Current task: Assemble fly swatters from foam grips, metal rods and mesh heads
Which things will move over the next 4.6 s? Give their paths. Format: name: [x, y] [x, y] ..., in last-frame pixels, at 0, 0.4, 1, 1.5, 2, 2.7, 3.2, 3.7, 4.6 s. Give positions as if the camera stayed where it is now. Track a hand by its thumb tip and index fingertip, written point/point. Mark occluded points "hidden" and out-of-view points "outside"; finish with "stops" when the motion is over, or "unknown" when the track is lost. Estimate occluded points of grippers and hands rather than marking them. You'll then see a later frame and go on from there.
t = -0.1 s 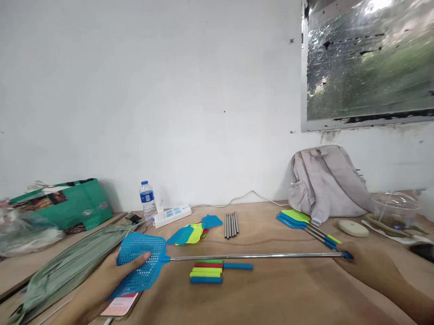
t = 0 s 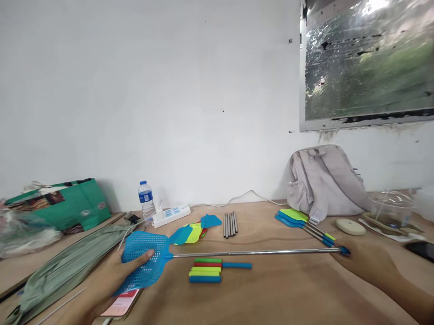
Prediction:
blue telescopic fly swatter: [248, 253] [249, 259] [250, 245] [259, 254] [257, 260] [313, 230] stops
blue foam grip: [237, 265] [237, 265] [237, 265] [237, 265] [237, 265] [237, 265] [240, 265] [234, 244] [233, 248]
telescopic metal rod: [236, 222] [236, 222] [236, 222] [236, 222] [236, 222] [236, 222] [236, 222] [236, 222] [273, 232]
left hand: [160, 249]/[156, 243] [200, 246]/[194, 241] [206, 234]/[203, 232] [238, 243]/[230, 234] [230, 247]/[222, 238] [210, 247]/[210, 251] [238, 271]/[242, 265] [234, 253]/[236, 248] [237, 255]/[234, 248]
right hand: [330, 250]/[337, 258] [306, 265]/[310, 274] [302, 253]/[305, 262] [287, 267]/[287, 273] [282, 276]/[282, 279] [334, 236]/[329, 234] [268, 255]/[260, 251] [237, 232]/[235, 227] [267, 240]/[269, 239]

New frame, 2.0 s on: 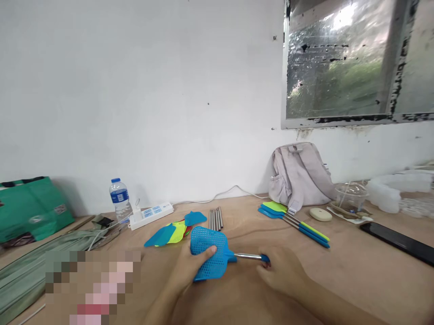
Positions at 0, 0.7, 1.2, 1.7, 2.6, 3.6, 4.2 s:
blue telescopic fly swatter: [243, 255] [292, 221] stops
blue foam grip: [223, 263] [223, 263] [225, 262] [219, 242] [218, 246] [227, 260] [225, 265]
telescopic metal rod: [221, 218] [221, 218] [221, 218] [221, 218] [257, 226] [262, 251] [266, 256]
left hand: [215, 246]/[207, 236] [194, 247]/[195, 251] [223, 268]/[228, 261] [219, 250]/[221, 245] [222, 253]/[219, 245] [222, 265]/[231, 255] [232, 268]/[236, 262]
right hand: [265, 267]/[265, 270] [308, 224]/[304, 223] [251, 248]/[245, 245] [222, 229]/[220, 224] [251, 234]/[253, 233] [259, 247]/[252, 253] [260, 250]/[252, 253]

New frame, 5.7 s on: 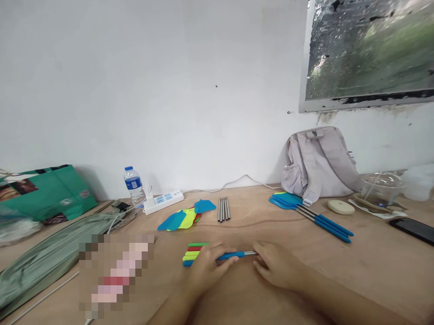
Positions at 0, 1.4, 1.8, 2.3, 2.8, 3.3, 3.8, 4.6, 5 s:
blue foam grip: [231, 256] [246, 232] [280, 215] [295, 224] [292, 231] [293, 233] [294, 232] [284, 234] [282, 239]
telescopic metal rod: [252, 254] [264, 241] [268, 238] [261, 226] [257, 230] [257, 231] [260, 235] [250, 233] [250, 240]
blue mesh swatter head: [172, 221] hidden [182, 218] [211, 232] [217, 236] [216, 236] [219, 243] [214, 231] [204, 238]
right hand: [259, 263]/[257, 262] [256, 243]/[266, 250] [270, 220]/[268, 238] [269, 225]/[272, 224] [287, 220]/[271, 230] [289, 225]/[275, 230] [286, 228]/[275, 235] [273, 230]/[268, 233] [270, 235]/[265, 240]

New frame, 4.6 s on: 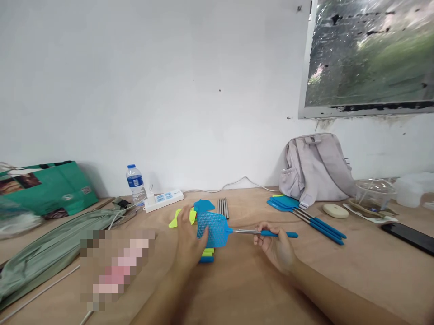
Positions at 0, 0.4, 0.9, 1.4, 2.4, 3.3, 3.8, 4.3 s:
blue foam grip: [279, 234] [278, 238] [287, 227] [293, 222] [332, 213] [350, 212] [343, 214] [343, 213]
telescopic metal rod: [248, 232] [247, 238] [245, 229] [242, 224] [250, 219] [252, 217] [250, 211] [249, 219]
blue mesh swatter head: [213, 229] [204, 236] [186, 228] [172, 224] [154, 221] [139, 218] [149, 209] [144, 226]
left hand: [213, 228]/[203, 207] [228, 242]/[238, 239] [210, 234]/[216, 236] [197, 229]/[203, 231] [179, 225]/[184, 226] [161, 225]/[169, 222] [180, 216]/[181, 210] [177, 215]/[184, 215]
right hand: [269, 229]/[264, 232] [267, 234]/[262, 239] [280, 224]/[273, 229] [290, 218]/[285, 221] [324, 210]/[321, 212] [346, 211]/[343, 209] [336, 208]/[336, 210] [333, 207]/[335, 210]

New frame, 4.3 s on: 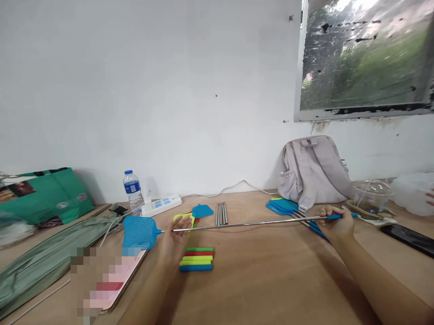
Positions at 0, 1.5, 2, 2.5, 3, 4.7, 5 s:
blue foam grip: [342, 216] [345, 217] [327, 212] [327, 209] [336, 205] [290, 217] [290, 218]
telescopic metal rod: [248, 224] [240, 225] [231, 223] [230, 216] [243, 216] [230, 222] [229, 224]
blue mesh swatter head: [140, 233] [116, 229] [112, 235] [113, 226] [136, 229] [162, 228] [162, 231]
left hand: [175, 220]/[182, 221] [148, 217]/[153, 229] [123, 236]/[137, 230] [125, 226]/[138, 215] [120, 228]/[123, 222] [153, 229]/[148, 224] [154, 231]/[149, 226]
right hand: [332, 209]/[334, 213] [312, 207]/[323, 219] [293, 207]/[299, 211] [305, 205]/[304, 207] [322, 203]/[318, 206] [290, 210]/[292, 217] [291, 209]/[293, 218]

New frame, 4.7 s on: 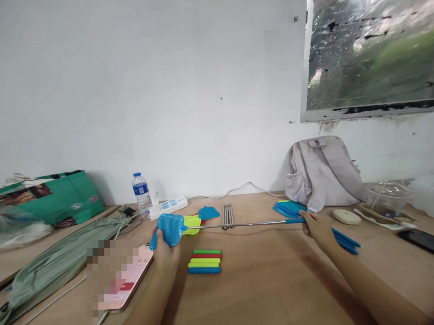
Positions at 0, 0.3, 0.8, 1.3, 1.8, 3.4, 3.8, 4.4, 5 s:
blue foam grip: [300, 220] [299, 222] [278, 230] [275, 239] [264, 245] [328, 225] [338, 238] stops
telescopic metal rod: [237, 225] [236, 227] [230, 231] [236, 236] [233, 239] [303, 214] [305, 216] [307, 220] [307, 220]
blue mesh swatter head: [170, 229] [169, 232] [182, 230] [196, 231] [201, 235] [280, 199] [286, 207] stops
telescopic metal rod: [232, 215] [232, 215] [232, 215] [232, 215] [232, 215] [232, 215] [232, 215] [231, 217] [243, 221]
left hand: [161, 230]/[157, 226] [163, 232]/[158, 228] [176, 231]/[168, 226] [189, 230]/[185, 224] [197, 234]/[189, 226] [176, 229]/[177, 226] [180, 232]/[182, 231] [204, 247]/[211, 251] [189, 244]/[196, 234]
right hand: [299, 214]/[301, 221] [300, 212]/[302, 221] [282, 221]/[283, 234] [281, 226]/[284, 243] [270, 235]/[268, 250] [315, 226]/[316, 227] [300, 227]/[293, 225] [234, 232]/[232, 226] [248, 230]/[253, 230]

